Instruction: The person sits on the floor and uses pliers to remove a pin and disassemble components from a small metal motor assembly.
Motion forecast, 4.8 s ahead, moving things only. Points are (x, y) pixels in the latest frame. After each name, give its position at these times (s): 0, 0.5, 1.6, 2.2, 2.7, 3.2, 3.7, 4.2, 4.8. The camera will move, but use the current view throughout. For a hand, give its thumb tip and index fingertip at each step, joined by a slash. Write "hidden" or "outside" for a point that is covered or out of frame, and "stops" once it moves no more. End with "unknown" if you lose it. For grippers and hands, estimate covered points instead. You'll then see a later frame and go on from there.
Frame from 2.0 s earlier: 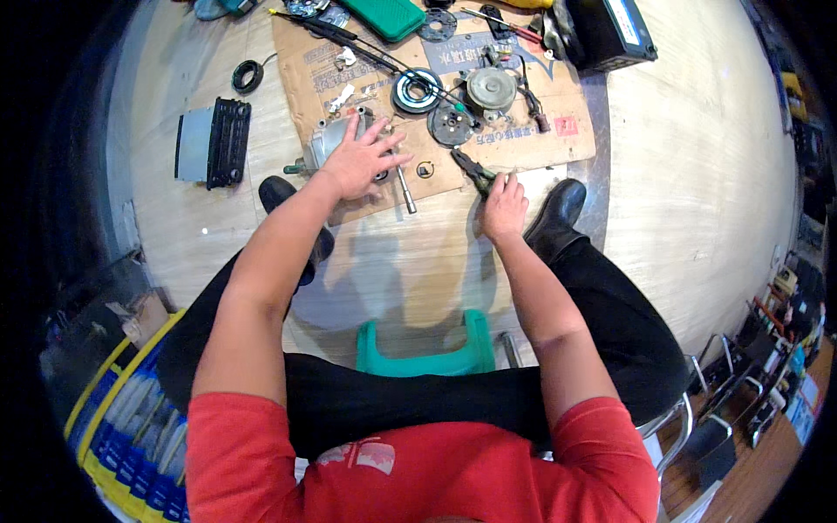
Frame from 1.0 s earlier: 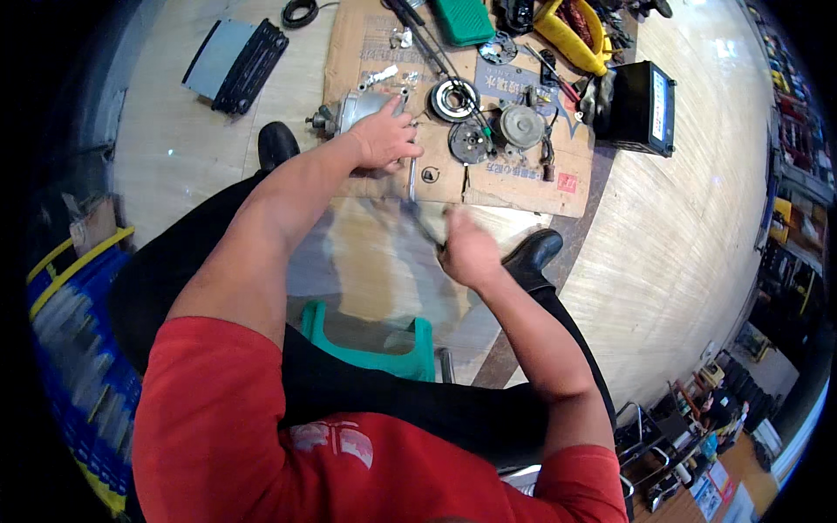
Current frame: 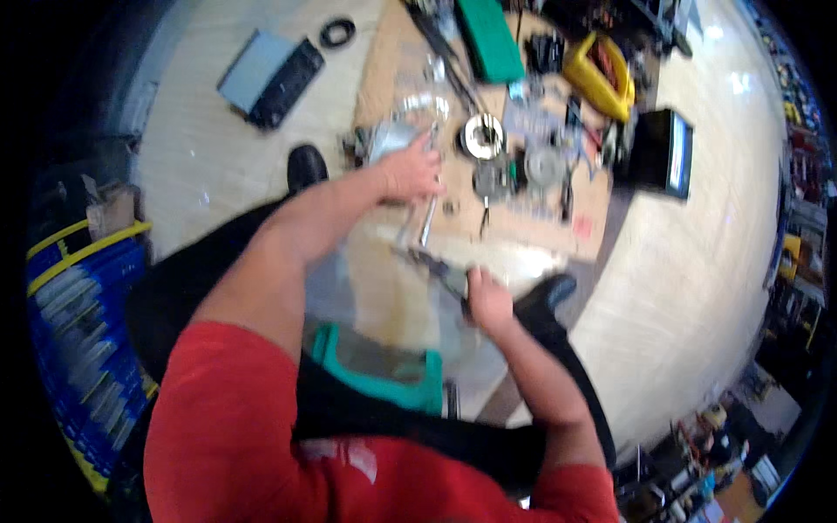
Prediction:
green-handled pliers: (442, 272) (464, 275) (468, 287) (431, 236) (497, 226) stops
silver metal motor housing: (391, 144) (388, 162) (384, 148) (389, 143) (414, 159) (391, 157) (384, 163) (389, 168) (382, 165)
L-shaped metal socket wrench: (429, 220) (429, 220) (429, 220) (429, 220) (429, 220) (424, 200) (424, 205) stops
left hand: (416, 199)/(431, 186) (420, 205)/(432, 188) (411, 203)/(429, 186) (406, 193)/(425, 178) (420, 148)/(427, 119) (421, 132)/(397, 118) (421, 138)/(392, 124) (425, 142)/(394, 136) (429, 154)/(401, 136)
right hand: (472, 295)/(473, 270) (485, 278)/(494, 246) (447, 279)/(463, 254) (463, 253)/(468, 239) (451, 206)/(464, 203) (400, 209)/(403, 205) (398, 220)/(403, 213) (404, 218)/(406, 217) (414, 219)/(413, 219)

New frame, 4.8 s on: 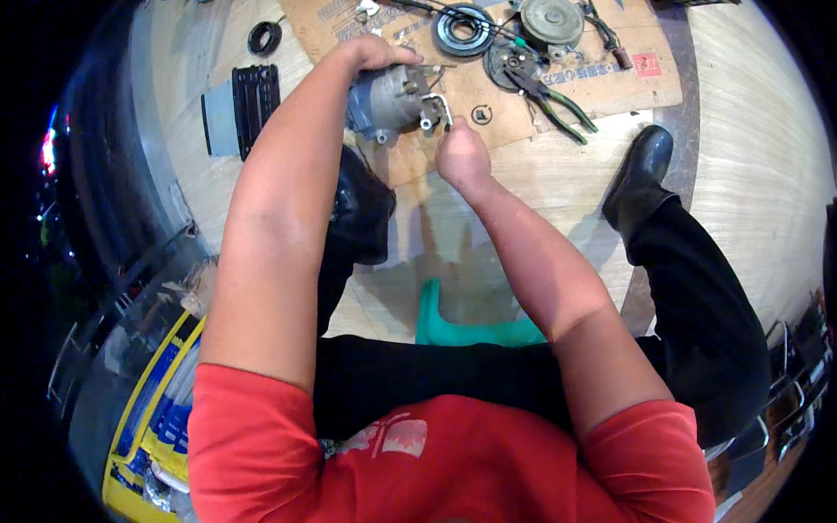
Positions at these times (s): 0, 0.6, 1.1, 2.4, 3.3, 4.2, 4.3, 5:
silver metal motor housing: (387, 101) (397, 106) (389, 98) (389, 98) (397, 100) (392, 97) (392, 99) (404, 85)
L-shaped metal socket wrench: (447, 118) (451, 116) (469, 114) (467, 118) (442, 122) (437, 123) (437, 123) (464, 111)
left hand: (423, 62)/(392, 62) (408, 58)/(390, 62) (423, 51)/(417, 59) (423, 49)/(415, 58) (407, 51)/(390, 55) (405, 37)/(380, 51) (404, 36)/(381, 51) (365, 147)/(367, 148)
right hand: (451, 134)/(453, 134) (450, 140)/(456, 133) (468, 133)/(478, 127) (463, 138)/(473, 132) (440, 143)/(446, 136) (432, 144)/(435, 138) (433, 145)/(436, 139) (460, 129)/(469, 125)

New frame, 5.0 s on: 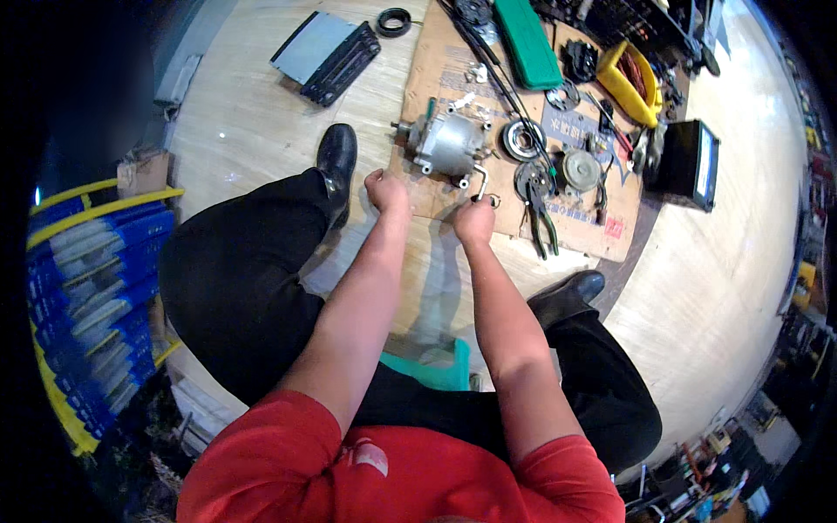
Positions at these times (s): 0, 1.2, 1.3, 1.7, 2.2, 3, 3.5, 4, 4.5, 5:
silver metal motor housing: (450, 144) (461, 162) (457, 163) (448, 168) (446, 168) (457, 157) (461, 154) (462, 155) (470, 155) (475, 153)
L-shaped metal socket wrench: (481, 191) (427, 179) (425, 182) (422, 182) (423, 181) (434, 177) (450, 183) (460, 190) (443, 184) (454, 184)
left hand: (385, 166)/(382, 168) (414, 147)/(425, 152) (412, 147)/(425, 153) (400, 152)/(415, 158) (398, 153)/(413, 157) (411, 150)/(422, 157) (415, 152)/(423, 154) (421, 155)/(421, 149) (443, 154)/(435, 142) (467, 152)/(461, 135)
right hand: (465, 202)/(471, 203) (479, 220)/(483, 217) (475, 222)/(479, 220) (465, 225)/(469, 223) (463, 225)/(465, 224) (472, 220)/(474, 221) (481, 218)/(482, 222) (488, 222)/(489, 227) (478, 226)/(476, 234) (480, 228)/(476, 237)

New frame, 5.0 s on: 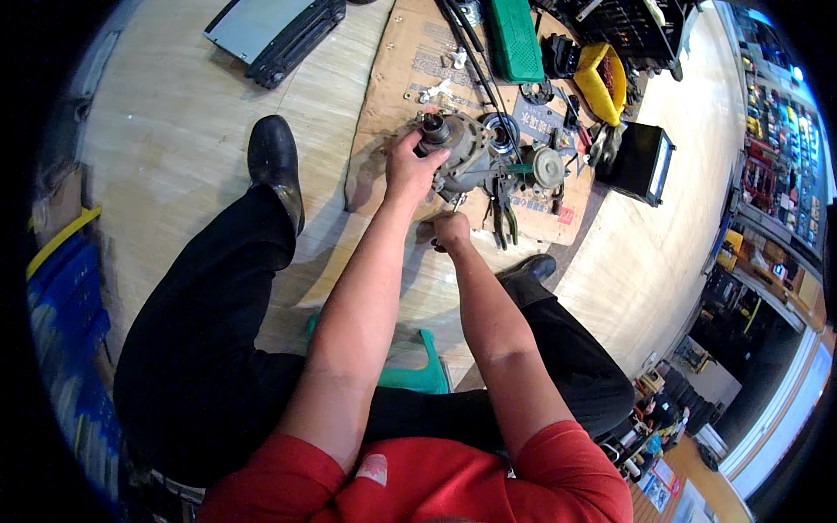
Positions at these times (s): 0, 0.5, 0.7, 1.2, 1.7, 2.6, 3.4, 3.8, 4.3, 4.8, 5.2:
silver metal motor housing: (458, 153) (467, 157) (464, 155) (460, 154) (455, 153) (454, 144) (439, 135) (428, 130) (428, 135) (424, 132) (428, 127)
L-shaped metal socket wrench: (456, 205) (464, 206) (463, 206) (469, 207) (467, 207) (470, 208) (428, 210) (428, 210) (440, 213) (419, 207) (415, 228)
left hand: (452, 153)/(444, 132) (456, 157)/(441, 133) (450, 154)/(430, 135) (423, 141)/(424, 138) (412, 142)/(415, 138) (432, 143)/(416, 120) (434, 142)/(397, 133) (424, 119)/(385, 119) (427, 125)/(375, 117) (423, 118)/(370, 113) (428, 115)/(385, 119)
right hand: (441, 217)/(436, 226) (437, 217)/(434, 224) (435, 218)/(432, 224) (434, 216)/(431, 224) (434, 218)/(431, 226) (433, 215)/(431, 224) (484, 156)/(497, 160) (443, 143)/(459, 161) (389, 182)/(379, 181) (389, 180)/(380, 184) (415, 207)/(404, 211)

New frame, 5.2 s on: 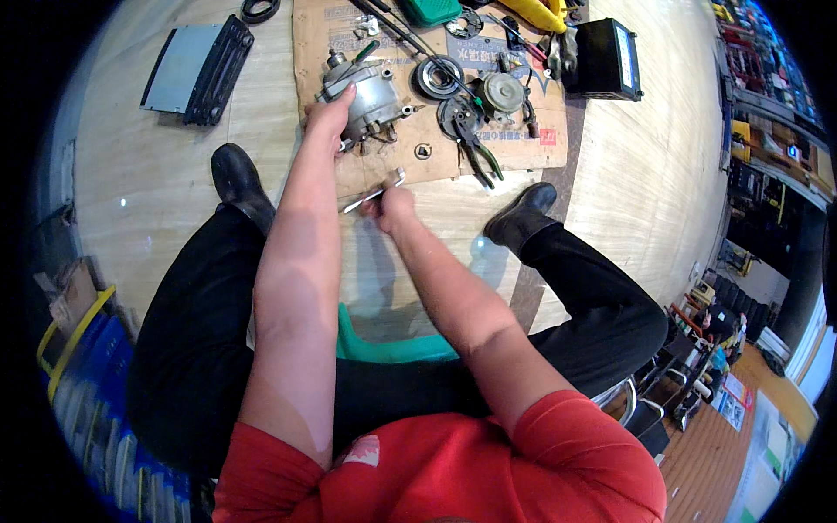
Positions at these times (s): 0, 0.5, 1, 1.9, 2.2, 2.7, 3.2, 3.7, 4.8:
silver metal motor housing: (365, 99) (369, 102) (365, 125) (349, 121) stops
L-shaped metal socket wrench: (374, 194) (430, 148) stops
small green-handled screwdriver: (366, 52) (366, 52) (366, 52) (367, 129) (374, 127) (376, 120) (371, 120) stops
left hand: (356, 88)/(325, 109) (351, 92)/(327, 98) (366, 135)/(338, 95) (352, 147)/(333, 100) (355, 151)/(337, 99) (359, 156)/(340, 102) stops
right hand: (383, 177)/(373, 185) (403, 95)/(403, 112) (363, 188)/(362, 191) (362, 139)/(362, 151) (369, 138)/(371, 146) (380, 140)/(381, 135) (382, 143)/(379, 135) (386, 134)/(381, 129) (381, 141)/(379, 135)

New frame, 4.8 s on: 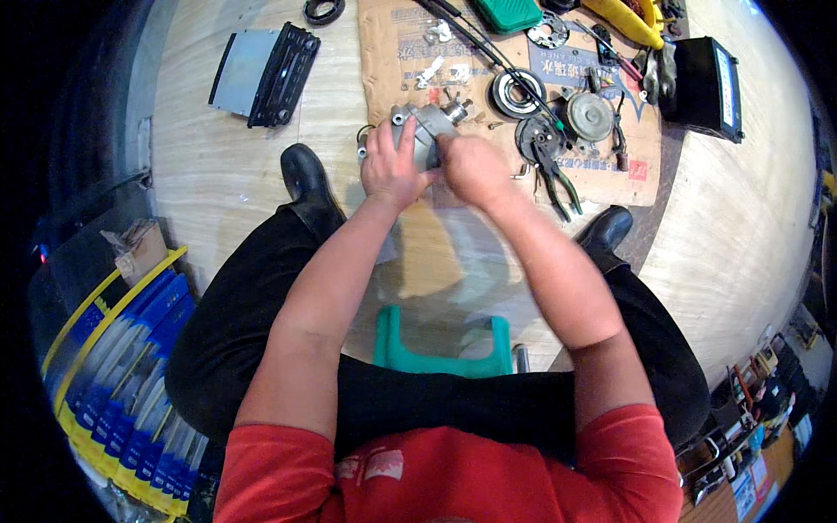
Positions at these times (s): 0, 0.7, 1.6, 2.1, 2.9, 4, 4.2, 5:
silver metal motor housing: (418, 139) (423, 138) (423, 144) (423, 143) (430, 141) (426, 144) (426, 140) (415, 155)
small green-handled screwdriver: (434, 137) (446, 148) (446, 139) (446, 132) (456, 129) (448, 128) (439, 116) hidden
left hand: (429, 172)/(410, 118) (434, 166)/(413, 121) (440, 178)/(424, 129) (445, 173)/(428, 126) (448, 172)/(431, 123) (448, 171)/(432, 123) (449, 171)/(432, 123) (427, 114)/(419, 106)
right hand: (449, 162)/(449, 154) (448, 164)/(455, 160) (453, 147)/(459, 145) (448, 141)/(455, 139) (457, 138)/(462, 132) (450, 138)/(457, 136) (443, 128)/(451, 125) (382, 77)/(415, 67)

